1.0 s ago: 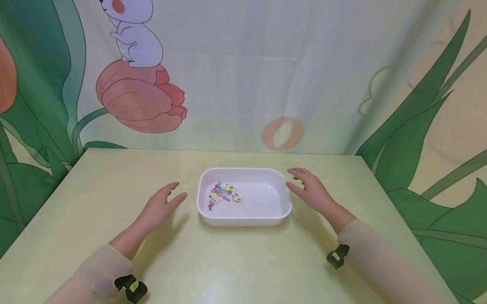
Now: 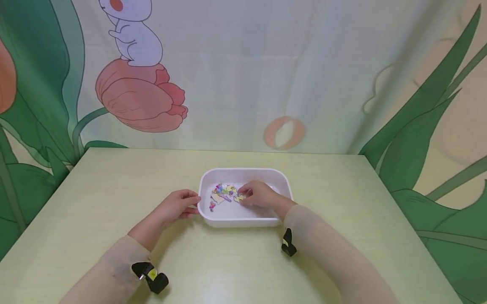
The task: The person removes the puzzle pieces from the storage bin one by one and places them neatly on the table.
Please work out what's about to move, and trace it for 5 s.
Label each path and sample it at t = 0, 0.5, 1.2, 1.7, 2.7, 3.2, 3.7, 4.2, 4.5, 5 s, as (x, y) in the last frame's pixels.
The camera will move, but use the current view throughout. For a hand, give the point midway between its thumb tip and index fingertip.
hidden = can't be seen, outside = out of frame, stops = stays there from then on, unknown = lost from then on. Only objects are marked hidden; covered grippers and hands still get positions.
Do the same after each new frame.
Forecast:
small yellow puzzle piece: (239, 198) (237, 200) (237, 195) (248, 191) (280, 185) (295, 181) (301, 187) stops
right hand: (239, 194) (239, 196) (238, 193) (249, 190) (278, 186) (292, 181) (297, 185) (296, 187) (296, 182) (286, 172)

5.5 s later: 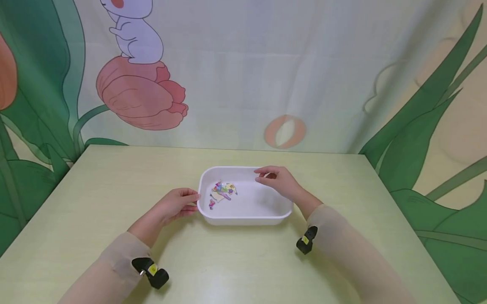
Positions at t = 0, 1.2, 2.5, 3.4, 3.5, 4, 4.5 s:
larger yellow puzzle piece: (231, 188) (231, 188) (230, 194) (234, 191) (236, 190) (261, 182) (279, 182)
right hand: (255, 174) (232, 191) (232, 195) (236, 192) (238, 191) (260, 184) (276, 183)

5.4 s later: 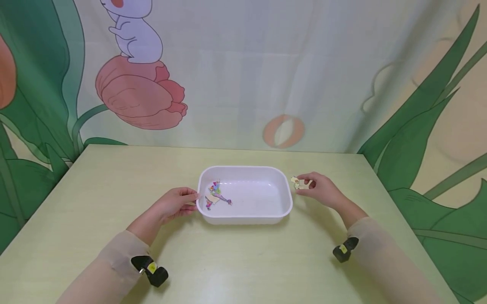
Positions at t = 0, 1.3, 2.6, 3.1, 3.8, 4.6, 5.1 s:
larger yellow puzzle piece: (298, 182) (311, 188) hidden (311, 187) stops
tiny purple puzzle piece: (229, 202) (229, 202) (229, 202) (229, 202) (229, 202) (231, 199) (244, 190)
right hand: (292, 182) (306, 186) (279, 171) (248, 181) (232, 201) (233, 198) (243, 189)

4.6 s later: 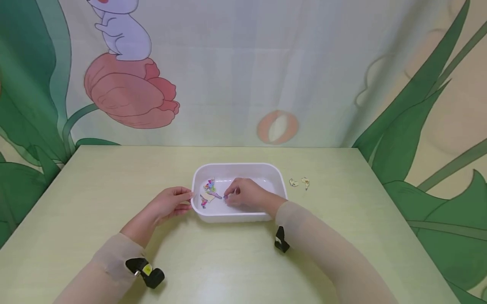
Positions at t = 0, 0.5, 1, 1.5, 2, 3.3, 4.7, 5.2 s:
tiny purple puzzle piece: (226, 197) (239, 188) (271, 178) (296, 179) (308, 179) (318, 182) stops
right hand: (228, 196) (238, 187) (269, 178) (291, 177) (302, 178) (312, 178) (216, 193) (213, 199)

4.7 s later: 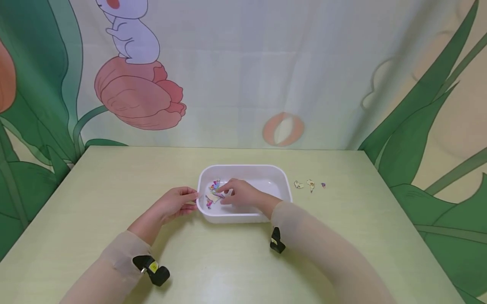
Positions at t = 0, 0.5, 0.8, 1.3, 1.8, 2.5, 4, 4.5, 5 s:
purple triangular puzzle piece: (213, 198) (213, 199) (215, 198) hidden hidden (240, 191) (289, 179) (311, 181) (326, 181)
right hand: (221, 194) (218, 200) (220, 195) (224, 205) (228, 202) (243, 189) (289, 180) (308, 181) (323, 180)

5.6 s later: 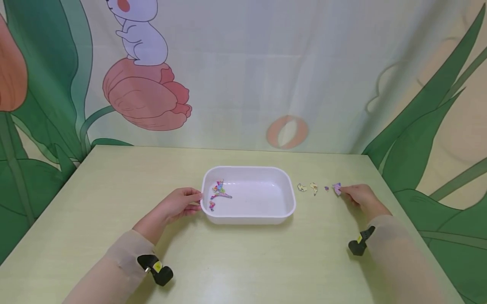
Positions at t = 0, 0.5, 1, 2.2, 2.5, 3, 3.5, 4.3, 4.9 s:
small pink puzzle piece: (212, 206) (212, 206) (212, 206) (212, 206) (212, 206) (216, 209) (218, 209) (236, 194) (273, 188)
right hand: (333, 188) (334, 189) (323, 172) (220, 201) (218, 205) (218, 207) (220, 208) (238, 193) (270, 189)

